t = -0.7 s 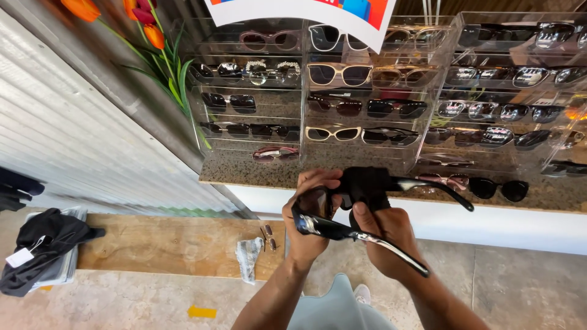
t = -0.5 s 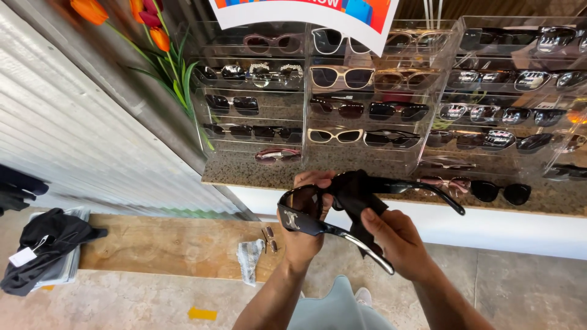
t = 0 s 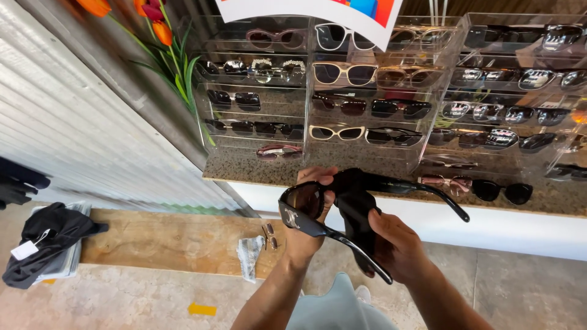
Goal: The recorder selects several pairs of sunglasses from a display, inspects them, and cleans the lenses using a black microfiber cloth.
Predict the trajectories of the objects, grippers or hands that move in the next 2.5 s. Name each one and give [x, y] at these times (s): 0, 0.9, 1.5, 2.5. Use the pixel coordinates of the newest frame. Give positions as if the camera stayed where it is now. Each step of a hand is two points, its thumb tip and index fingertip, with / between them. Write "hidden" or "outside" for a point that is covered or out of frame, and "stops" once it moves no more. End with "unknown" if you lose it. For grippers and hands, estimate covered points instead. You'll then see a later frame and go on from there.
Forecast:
black microfiber cloth: [356, 213] [362, 197] [362, 216] [326, 240]
left hand: [337, 194]/[332, 181] [338, 205]/[332, 192] [328, 197]/[323, 184] [343, 211]/[338, 188]
right hand: [378, 212]/[358, 241] [352, 222]/[361, 228] [368, 220]/[359, 241] [336, 229]/[341, 263]

